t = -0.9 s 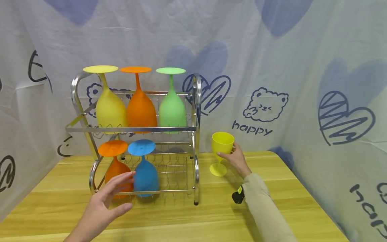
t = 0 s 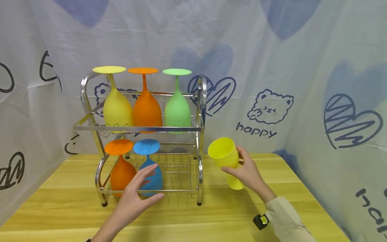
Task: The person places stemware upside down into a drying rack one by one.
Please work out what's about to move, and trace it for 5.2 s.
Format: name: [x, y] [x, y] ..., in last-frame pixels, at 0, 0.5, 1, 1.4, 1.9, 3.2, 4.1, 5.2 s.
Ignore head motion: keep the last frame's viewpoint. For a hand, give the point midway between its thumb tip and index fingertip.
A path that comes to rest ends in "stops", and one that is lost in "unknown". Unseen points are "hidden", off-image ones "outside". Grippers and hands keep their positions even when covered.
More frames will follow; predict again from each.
yellow plastic goblet: [226, 159] [219, 172] [217, 187] [216, 189] [213, 172] [211, 171] [201, 168] [182, 167]
left hand: [162, 175] [184, 172] [204, 178] [206, 184] [193, 169] [173, 168] [91, 159] [104, 165]
right hand: [224, 155] [216, 168] [212, 183] [210, 186] [218, 182] [215, 166] [204, 163] [180, 160]

